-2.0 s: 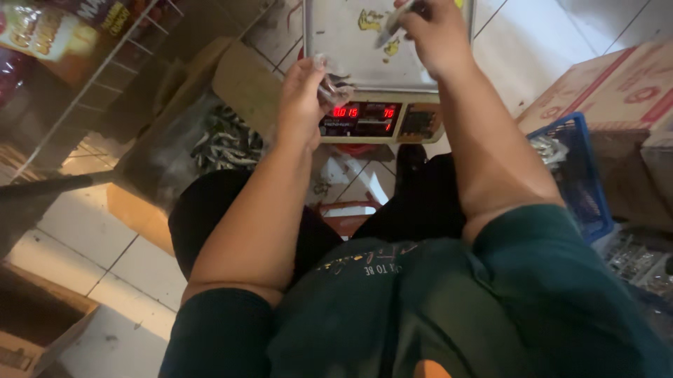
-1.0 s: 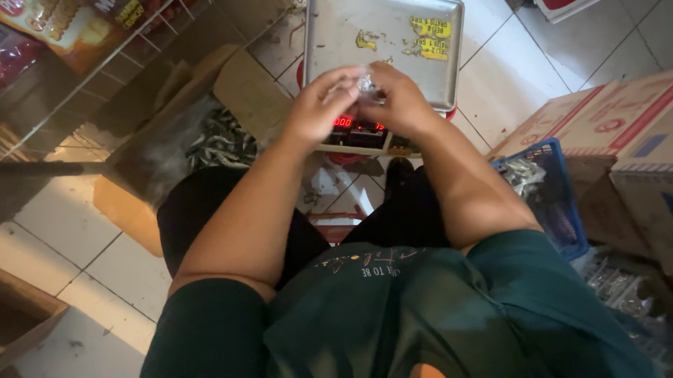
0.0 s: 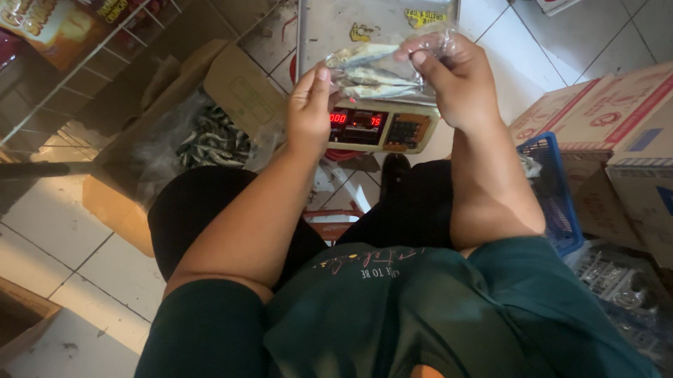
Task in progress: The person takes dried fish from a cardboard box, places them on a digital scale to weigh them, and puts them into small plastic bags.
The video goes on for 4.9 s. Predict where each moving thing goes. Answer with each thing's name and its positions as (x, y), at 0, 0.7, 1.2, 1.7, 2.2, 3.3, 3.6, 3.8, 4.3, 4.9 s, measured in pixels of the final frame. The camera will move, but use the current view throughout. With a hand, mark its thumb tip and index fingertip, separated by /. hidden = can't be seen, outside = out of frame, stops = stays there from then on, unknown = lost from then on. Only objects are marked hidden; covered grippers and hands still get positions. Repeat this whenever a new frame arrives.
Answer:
clear plastic bag for dried fish: (381, 72) (388, 126) (360, 120) (336, 96) (317, 83) (376, 119) (368, 118) (370, 116) (369, 116) (364, 122)
first bunch of dried fish: (372, 73) (387, 136) (355, 145) (343, 106) (324, 94) hidden hidden hidden hidden hidden
left hand: (324, 73)/(342, 65) (384, 160)/(385, 130) (379, 127)/(385, 128) (331, 64)/(358, 71) (294, 48)/(321, 45) (376, 124)/(377, 136) (376, 120)/(384, 120) (377, 123)/(378, 128) (371, 117)/(369, 133) (365, 120)/(363, 127)
right hand: (418, 58)/(409, 54) (394, 102)/(389, 87) (385, 114)/(385, 82) (384, 100)/(386, 81) (365, 95)/(371, 86) (419, 49)/(420, 46) (392, 103)/(395, 80) (391, 91)/(398, 83) (399, 66)/(398, 65) (383, 106)/(383, 71)

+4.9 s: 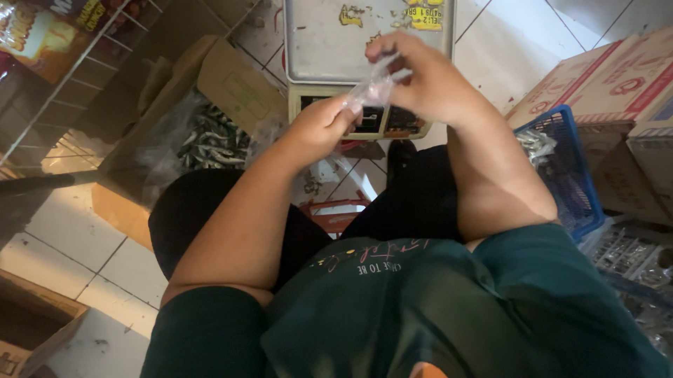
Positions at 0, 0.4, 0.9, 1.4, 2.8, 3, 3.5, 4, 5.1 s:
clear plastic bag for dried fish: (355, 111) (349, 105) (345, 115) (330, 156) (345, 125) (356, 123) (347, 102) (344, 116) (350, 137)
first bunch of dried fish: hidden hidden (338, 159) (328, 166) hidden (368, 135) (359, 104) hidden (351, 145)
left hand: (358, 109)/(356, 116) (351, 104)/(350, 118) (354, 104)/(351, 129) (350, 115)/(344, 138) (345, 126)/(347, 119) (344, 103)/(340, 93) (335, 92)/(334, 82) (345, 106)/(345, 98) (352, 101)/(360, 106)
right hand: (373, 93)/(371, 56) (417, 42)/(414, 27) (372, 50)/(358, 61) (355, 115)/(345, 104) (370, 118)/(365, 112) (359, 105)/(357, 95) (347, 101)/(363, 85) (358, 95)/(370, 73) (367, 77)/(371, 69)

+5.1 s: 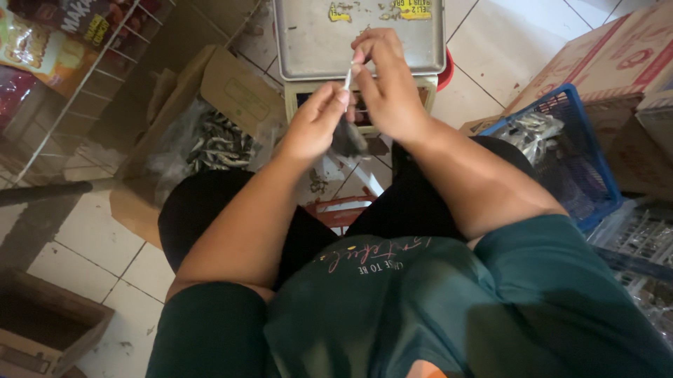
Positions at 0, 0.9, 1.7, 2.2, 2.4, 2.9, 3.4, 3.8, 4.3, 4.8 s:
clear plastic bag for dried fish: (348, 131) (578, 155) (517, 151) (496, 111) (496, 111) hidden hidden hidden hidden hidden
first bunch of dried fish: (349, 139) (573, 158) (513, 153) (497, 112) (497, 112) hidden hidden hidden hidden hidden
left hand: (345, 94)/(353, 99) (316, 87)/(313, 71) (306, 83)/(310, 78) (109, 105)/(128, 102) (61, 152)/(79, 143) (100, 172)/(88, 162) (112, 210)/(93, 197) (122, 217)/(111, 200) (120, 208)/(111, 186) (113, 199)/(107, 183)
right hand: (355, 68)/(358, 59) (567, 183)/(573, 164) (540, 157)/(544, 149) (369, 124)/(364, 113) (288, 148)/(278, 137) (279, 156)/(267, 157) (268, 152)/(259, 146) (256, 130)/(253, 125) (250, 112)/(239, 108) (247, 143)/(243, 137)

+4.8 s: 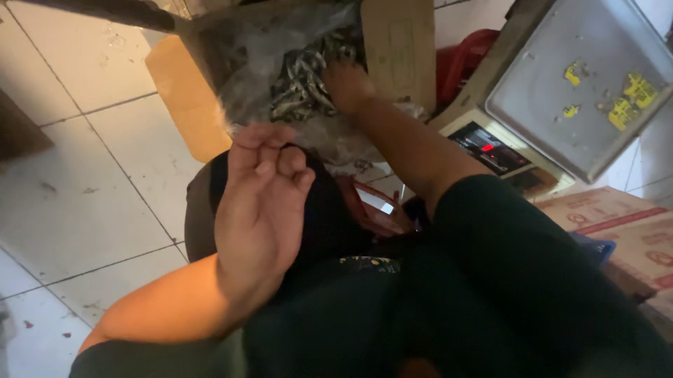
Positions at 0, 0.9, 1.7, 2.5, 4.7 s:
second bunch of dried fish: hidden hidden hidden (316, 54) (576, 138)
left hand: (268, 168)/(268, 130) (272, 147)/(275, 117) (266, 141)/(272, 113) (270, 137)/(277, 111) (343, 157)/(337, 115)
right hand: (333, 91)/(331, 78) (318, 79)/(308, 34) (323, 66)/(312, 37) (313, 78)/(308, 39) unknown

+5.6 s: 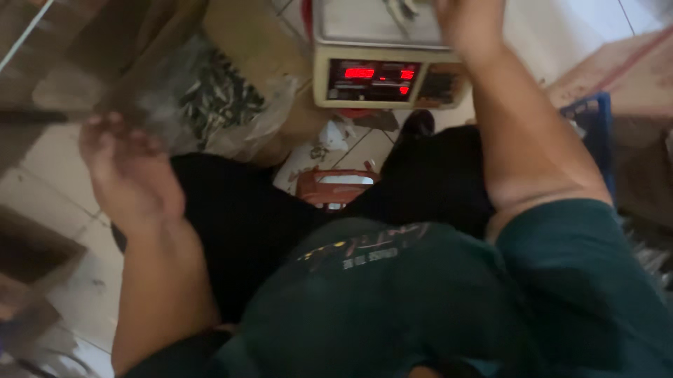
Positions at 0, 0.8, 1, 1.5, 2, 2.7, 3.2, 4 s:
left hand: (103, 137)/(89, 115) (103, 136)/(98, 118) (110, 132)/(104, 115) (103, 132)/(97, 113) (99, 135)/(92, 115) (91, 139)/(83, 119) (80, 143)/(75, 126) (84, 134)/(78, 118)
right hand: outside/(448, 9) (246, 90)/(234, 83) (246, 90)/(229, 80) (242, 97)/(230, 94) (229, 87)/(211, 76) (208, 63)/(198, 58) (235, 75)/(224, 68) (216, 78)/(204, 72)

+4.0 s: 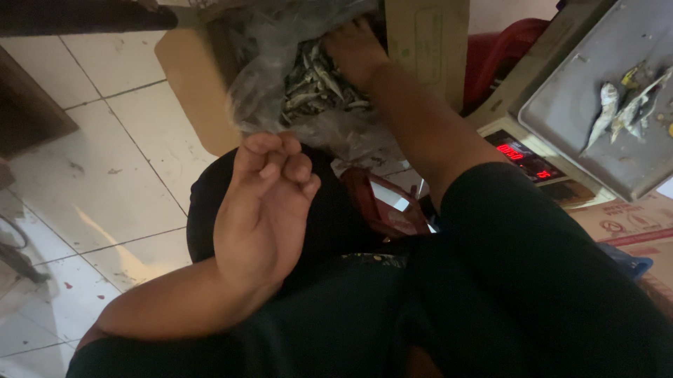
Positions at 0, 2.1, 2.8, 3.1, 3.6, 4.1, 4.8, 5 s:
empty clear plastic bag: hidden hidden (522, 338) (527, 355) (534, 375) outside outside outside
stack of clear plastic bags: hidden hidden (536, 358) (541, 377) outside outside outside outside
left hand: (272, 172)/(271, 147) (414, 126)/(411, 97) (521, 356)/(522, 348) outside outside outside outside outside

